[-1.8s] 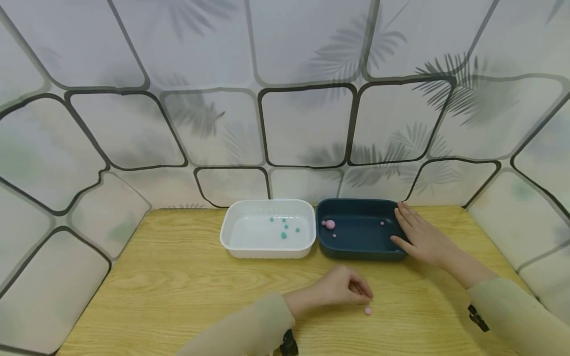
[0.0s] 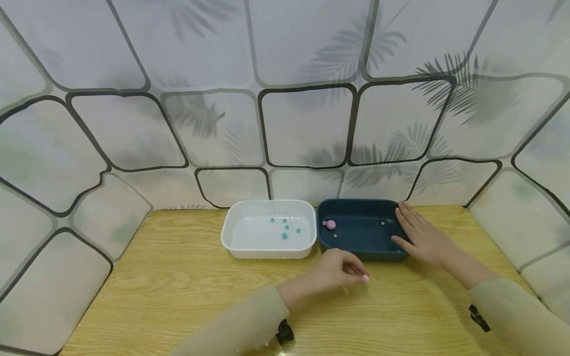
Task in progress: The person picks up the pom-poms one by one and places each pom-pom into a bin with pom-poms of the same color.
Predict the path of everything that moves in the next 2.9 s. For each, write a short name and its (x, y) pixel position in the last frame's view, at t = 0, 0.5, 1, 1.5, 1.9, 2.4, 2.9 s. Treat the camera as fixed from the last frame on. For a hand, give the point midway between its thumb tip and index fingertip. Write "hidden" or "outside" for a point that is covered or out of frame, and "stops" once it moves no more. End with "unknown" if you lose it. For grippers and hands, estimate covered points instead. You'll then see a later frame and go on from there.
small pink pom-pom: (365, 279) (352, 238) (335, 223) (333, 221) (333, 220) (355, 223) (355, 223)
left hand: (366, 277) (353, 239) (337, 223) (334, 220) stops

